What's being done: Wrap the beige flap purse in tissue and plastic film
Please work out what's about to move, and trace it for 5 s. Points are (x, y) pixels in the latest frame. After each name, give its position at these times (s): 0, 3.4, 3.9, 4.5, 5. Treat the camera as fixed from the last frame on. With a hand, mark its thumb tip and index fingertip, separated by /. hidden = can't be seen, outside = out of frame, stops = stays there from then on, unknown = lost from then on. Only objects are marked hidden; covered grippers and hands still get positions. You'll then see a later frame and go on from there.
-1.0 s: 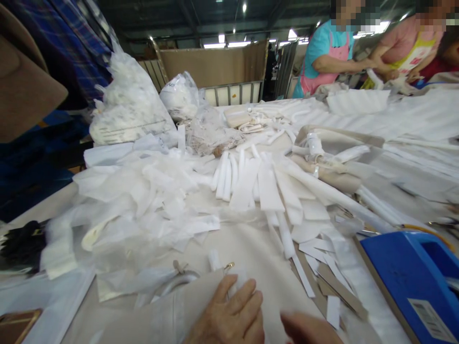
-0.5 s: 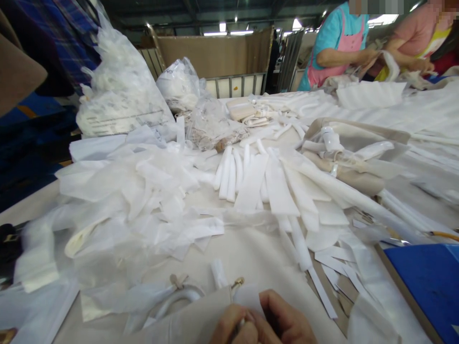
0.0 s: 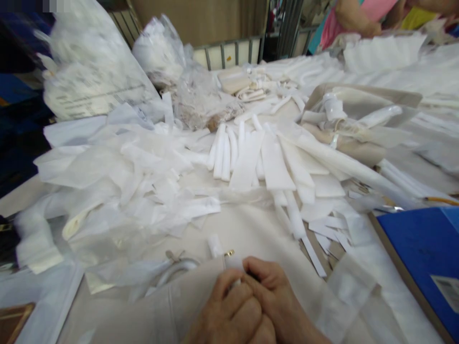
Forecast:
beige flap purse: (190, 311) hidden hidden outside hidden

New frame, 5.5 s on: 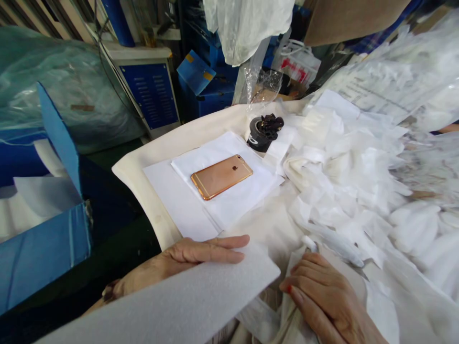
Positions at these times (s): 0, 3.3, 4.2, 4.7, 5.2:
beige flap purse: (337, 311) (350, 313) (335, 316) (330, 304) (341, 313)
white foam sheet: (179, 308) (260, 323) outside outside outside
left hand: (229, 273)/(245, 261) (310, 264)/(307, 262) outside unknown
right hand: (296, 290)/(297, 322) (309, 289)/(304, 301) (291, 296)/(303, 326) (288, 289)/(303, 322) unknown

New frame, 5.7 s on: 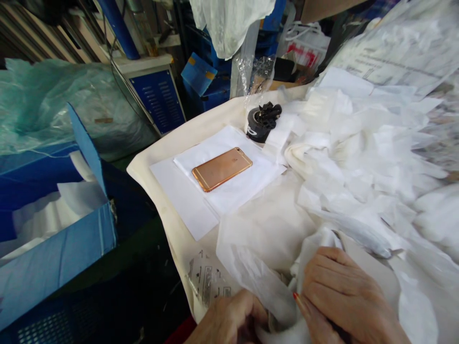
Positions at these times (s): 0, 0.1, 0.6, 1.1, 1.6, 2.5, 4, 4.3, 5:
beige flap purse: (351, 306) (351, 308) (352, 327) outside outside outside stops
white foam sheet: (281, 332) (280, 330) (269, 317) (264, 306) (290, 293) (294, 281) stops
long translucent tissue strip: (252, 250) (252, 250) (252, 250) (252, 250) (252, 250) outside outside outside outside
left hand: outside/(263, 341) outside/(265, 328) outside/(280, 309) (288, 341)/(266, 306) (293, 340)/(266, 306) (246, 278)/(238, 268) unknown
right hand: (299, 289)/(327, 337) (301, 287)/(324, 331) (278, 269)/(288, 295) (273, 262)/(279, 279) outside outside/(312, 334) unknown

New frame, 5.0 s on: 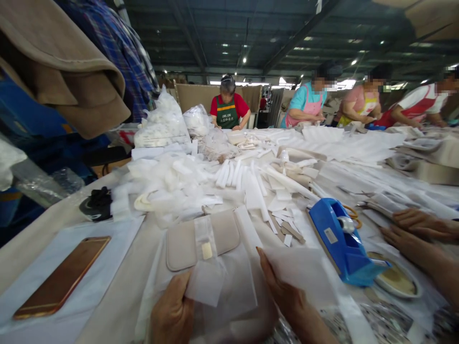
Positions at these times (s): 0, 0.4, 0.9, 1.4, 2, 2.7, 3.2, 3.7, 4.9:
long translucent tissue strip: (240, 277) (222, 283) (205, 286) (200, 283) (197, 282) (189, 284) (193, 286) (204, 286) (216, 274)
left hand: (192, 282)/(198, 271) (191, 281)/(197, 273) (182, 275)/(186, 287) (175, 274)/(181, 284) (172, 272)/(179, 288) (172, 275)/(179, 290) (176, 286)/(178, 299) (198, 289)/(204, 276) (197, 282)/(205, 275)
right hand: (262, 257)/(261, 268) (252, 267)/(243, 275) (234, 287)/(220, 266) (219, 272)/(217, 262) (211, 274)/(216, 275) (194, 281)/(202, 289) (197, 285)/(199, 292) (198, 287)/(193, 277) (232, 268)/(241, 280)

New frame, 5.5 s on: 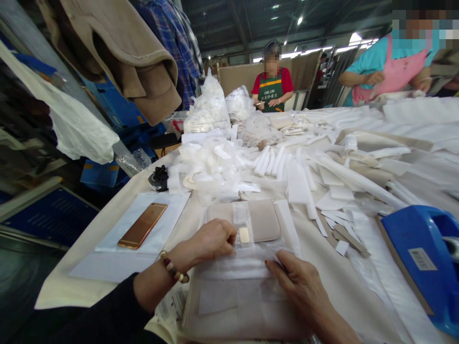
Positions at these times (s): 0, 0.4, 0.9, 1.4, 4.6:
long translucent tissue strip: (250, 263) (252, 261) (252, 264) (253, 262) (264, 264)
left hand: (228, 252)/(229, 251) (226, 255)/(229, 259) (222, 258)/(221, 256) (222, 258)/(222, 257) (257, 268)/(282, 266)
right hand: (270, 261)/(286, 277) (271, 262)/(288, 278) (280, 259)/(296, 277) (283, 257)/(293, 274) (330, 322)/outside

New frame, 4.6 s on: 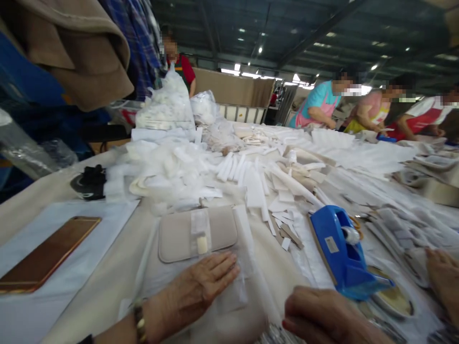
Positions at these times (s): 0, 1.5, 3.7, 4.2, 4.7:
long translucent tissue strip: (222, 272) (222, 272) (222, 272) (216, 272) (211, 272)
left hand: (216, 278)/(239, 270) (218, 277)/(240, 270) (215, 277)/(243, 274) (224, 282)/(245, 280) (226, 288)/(243, 280)
right hand: (276, 319)/(290, 343) (242, 254)/(254, 262) (382, 311)/(379, 318) (276, 296)/(284, 311) (245, 266)/(256, 275)

